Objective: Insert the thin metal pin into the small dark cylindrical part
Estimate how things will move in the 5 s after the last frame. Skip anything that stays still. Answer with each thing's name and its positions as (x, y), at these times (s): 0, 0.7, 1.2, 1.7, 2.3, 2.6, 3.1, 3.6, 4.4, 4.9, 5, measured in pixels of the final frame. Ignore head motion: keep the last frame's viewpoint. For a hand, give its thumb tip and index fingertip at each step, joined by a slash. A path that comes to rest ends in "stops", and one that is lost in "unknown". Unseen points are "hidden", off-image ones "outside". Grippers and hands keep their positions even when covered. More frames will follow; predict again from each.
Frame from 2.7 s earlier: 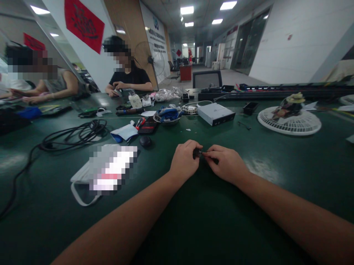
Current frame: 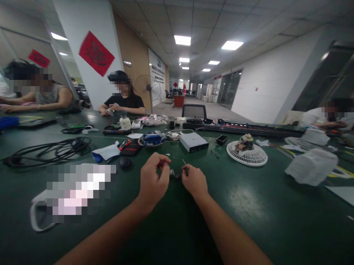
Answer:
thin metal pin tool with dark handle: (186, 166) (183, 174) (189, 172) (190, 172) (184, 176) (186, 173) (181, 173) (180, 177) (181, 176) (180, 177) (179, 180)
left hand: (164, 164)/(169, 165) (170, 177)/(174, 172) (172, 180)/(178, 171) (171, 182)/(175, 179) (171, 180)/(177, 175) (172, 179)/(177, 172) (171, 178)/(176, 172) (165, 175)/(169, 169) stops
right hand: (185, 171)/(183, 170) (180, 177)/(176, 177) (178, 175)/(175, 175) (175, 180)/(178, 180) (177, 177)/(176, 179) (177, 175)/(176, 178) (179, 174)/(179, 168) (178, 177)/(172, 176) (179, 177)/(173, 175) (179, 178)/(173, 176) (178, 180)/(171, 178)

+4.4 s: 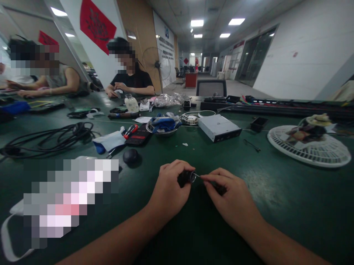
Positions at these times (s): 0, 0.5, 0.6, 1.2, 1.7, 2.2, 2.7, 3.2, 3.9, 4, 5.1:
small dark cylinder with metal rim: (187, 177) (186, 177) (186, 176) (187, 178) (189, 179) (187, 174) (183, 163) (186, 171) (192, 190) (190, 185) (193, 198)
thin metal pin tool with dark handle: (210, 183) (209, 184) (208, 188) (211, 183) (211, 185) (205, 187) (199, 202) (213, 184) (217, 185) (218, 185) (206, 192)
small dark round insert: hidden hidden hidden hidden hidden (194, 195) hidden hidden (201, 181) (200, 181) hidden
left hand: (187, 180)/(195, 172) (186, 180)/(194, 172) (185, 181)/(193, 171) (186, 181)/(195, 173) (187, 182)/(196, 174) (189, 177)/(194, 167) (186, 167)/(187, 154) (192, 176)/(192, 171) (199, 190)/(196, 191) (197, 186)/(193, 189) (199, 202)/(198, 201)
right hand: (207, 183)/(197, 179) (207, 185)/(197, 181) (206, 187)/(195, 184) (208, 183)/(197, 179) (208, 184)/(198, 181) (203, 192)/(199, 186) (200, 203)/(190, 196) (203, 183)/(199, 188) (206, 182)/(201, 180) (207, 183)/(200, 181) (202, 198)/(199, 194)

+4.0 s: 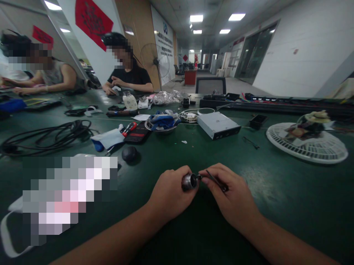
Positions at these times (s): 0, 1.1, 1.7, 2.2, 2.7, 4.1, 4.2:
small dark cylinder with metal rim: (189, 182) (192, 195) (195, 196) (196, 195) (194, 184) (180, 215) (180, 204)
thin metal pin tool with dark handle: (216, 181) (205, 189) (204, 188) (205, 185) (209, 173) (208, 211) (207, 211)
left hand: (196, 182)/(192, 185) (197, 198)/(197, 197) (204, 201)/(200, 195) (200, 200)/(194, 196) (199, 187)/(191, 187) (183, 216)/(177, 228) (184, 206)/(176, 215)
right hand: (205, 179)/(199, 177) (201, 194)/(197, 190) (201, 197)/(200, 190) (202, 197)/(200, 191) (204, 181)/(201, 178) (209, 217)/(212, 218) (209, 217)/(212, 217)

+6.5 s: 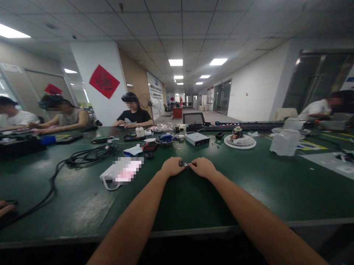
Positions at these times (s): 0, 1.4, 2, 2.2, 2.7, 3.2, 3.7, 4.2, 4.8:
left hand: (186, 166)/(181, 167) (187, 167)/(188, 165) (187, 168)/(186, 161) (188, 167)/(187, 161) (190, 168)/(185, 166) (191, 170)/(187, 168) (185, 166)/(181, 165) stops
right hand: (189, 164)/(191, 167) (191, 166)/(190, 164) (192, 160)/(190, 159) (189, 162)/(186, 160) (189, 164)/(186, 163) (188, 167)/(189, 166) (191, 163)/(193, 164) (189, 164)/(186, 163) (189, 164)/(186, 163)

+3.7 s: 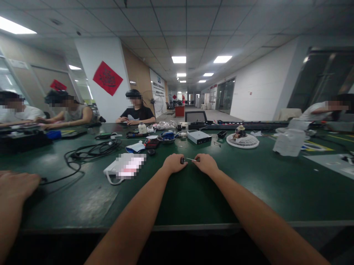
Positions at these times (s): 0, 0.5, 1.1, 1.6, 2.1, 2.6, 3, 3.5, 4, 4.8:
right hand: (193, 161)/(195, 161) (191, 162)/(188, 160) (192, 162)/(188, 160) (190, 161)/(187, 160) (190, 164)/(187, 163) (191, 164)/(188, 164) (190, 161)/(187, 160) (190, 165)/(187, 163) (188, 167)/(190, 166) (189, 168)/(189, 165)

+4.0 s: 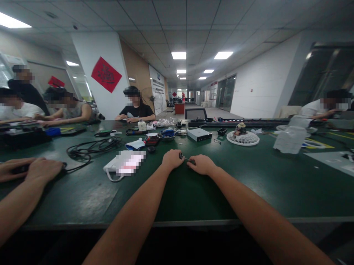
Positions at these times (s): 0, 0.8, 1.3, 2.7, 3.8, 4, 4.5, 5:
small dark cylinder with metal rim: (180, 156) (179, 154) (180, 156) (186, 161) (187, 162) (187, 161) (180, 155) (181, 156)
left hand: (184, 158)/(181, 157) (183, 156)/(179, 157) (184, 158)/(181, 158) (189, 163)/(189, 163) (188, 164)/(190, 161) (188, 163)/(190, 160) (184, 156)/(181, 157) (185, 158)/(182, 157)

